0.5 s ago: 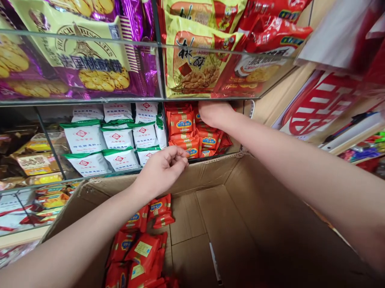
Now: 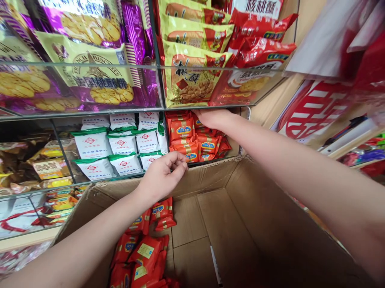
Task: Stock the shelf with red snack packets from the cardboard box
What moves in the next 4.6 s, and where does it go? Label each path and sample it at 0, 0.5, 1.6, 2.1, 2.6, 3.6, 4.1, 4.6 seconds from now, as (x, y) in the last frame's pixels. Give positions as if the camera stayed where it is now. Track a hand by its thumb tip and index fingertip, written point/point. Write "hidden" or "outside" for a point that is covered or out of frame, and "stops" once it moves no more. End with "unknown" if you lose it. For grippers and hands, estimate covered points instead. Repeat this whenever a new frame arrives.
red snack packet: (146, 251) (148, 258) (194, 169) (193, 165) (188, 160) hidden hidden hidden
left hand: (187, 167)/(189, 165) (183, 164)/(183, 162) (194, 176)/(194, 160) (199, 174)/(194, 146) (207, 167)/(195, 151) (196, 163)/(195, 163) (194, 165)/(194, 166) (195, 166)/(195, 166)
right hand: (192, 109)/(189, 112) (152, 284)/(158, 256) (209, 172)/(197, 157) (214, 179)/(210, 148) (212, 175)/(207, 169) (210, 116)/(206, 114) unknown

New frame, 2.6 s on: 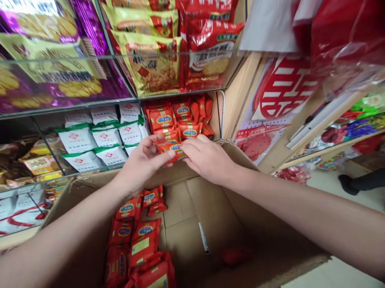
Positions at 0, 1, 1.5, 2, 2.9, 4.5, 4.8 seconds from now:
left hand: (176, 150)/(169, 138) (171, 149)/(171, 150) (170, 151)/(171, 152) (171, 152)/(172, 152) (171, 155)/(173, 153) (166, 154)/(169, 155) (164, 151)/(168, 150)
right hand: (187, 158)/(183, 154) (185, 105)/(184, 104) unknown

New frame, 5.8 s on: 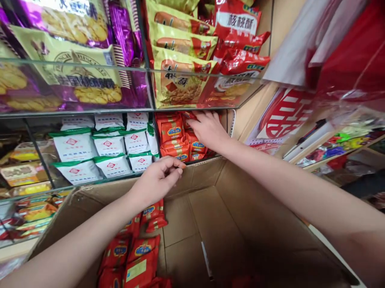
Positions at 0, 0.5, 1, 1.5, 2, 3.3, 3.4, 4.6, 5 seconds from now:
left hand: (184, 170)/(187, 169) (184, 172)/(187, 171) (184, 173)/(187, 172) (182, 176)/(187, 175) (180, 179)/(187, 179) (176, 179)/(185, 180) (176, 179)/(185, 179) (173, 159)/(174, 142) (177, 199)/(182, 196)
right hand: (193, 128)/(186, 124) (197, 128)/(193, 125) (194, 124)/(201, 115) (189, 117)/(201, 115) (182, 110)/(194, 108) (179, 109)/(174, 109) (185, 114)/(180, 115) (192, 145)/(182, 135) (198, 202)/(201, 199)

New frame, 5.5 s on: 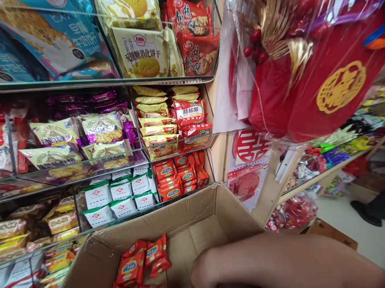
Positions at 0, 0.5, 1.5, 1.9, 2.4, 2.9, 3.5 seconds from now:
red snack packet: hidden hidden (163, 209) (168, 209) (178, 191) (200, 158) (197, 156)
right hand: outside (199, 281)/(196, 269) (174, 207)/(169, 195) (173, 211)/(173, 200) (185, 205)/(176, 193) (197, 157)/(198, 148) (196, 155)/(193, 152)

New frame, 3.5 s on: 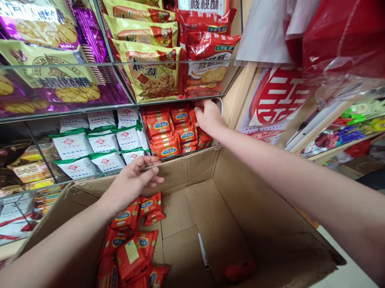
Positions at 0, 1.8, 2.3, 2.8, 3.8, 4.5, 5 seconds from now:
red snack packet: hidden hidden hidden (148, 235) (197, 113) hidden hidden
left hand: (163, 167)/(160, 161) (153, 171)/(156, 168) (152, 169)/(153, 168) (145, 163)/(150, 159) (194, 116)/(194, 113) (198, 98)/(195, 90) (191, 88)/(187, 91)
right hand: (196, 107)/(193, 105) (174, 139)/(178, 136) unknown

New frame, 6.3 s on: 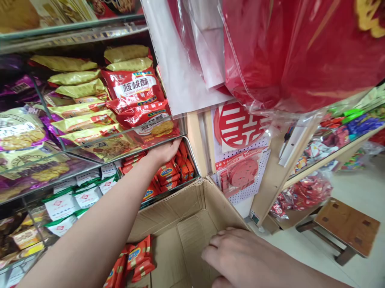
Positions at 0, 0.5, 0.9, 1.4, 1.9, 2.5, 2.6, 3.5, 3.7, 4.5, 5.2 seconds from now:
red snack packet: hidden hidden hidden outside outside (137, 235) (137, 235) (141, 224) (141, 218) hidden hidden
left hand: (182, 135)/(179, 127) (181, 140)/(180, 136) outside (134, 251)/(144, 235) (132, 247)/(143, 235) (125, 233)/(137, 215) (127, 234)/(137, 216) (131, 228)/(144, 215) (132, 224)/(141, 215) (143, 193)/(139, 172) (159, 177)/(155, 159)

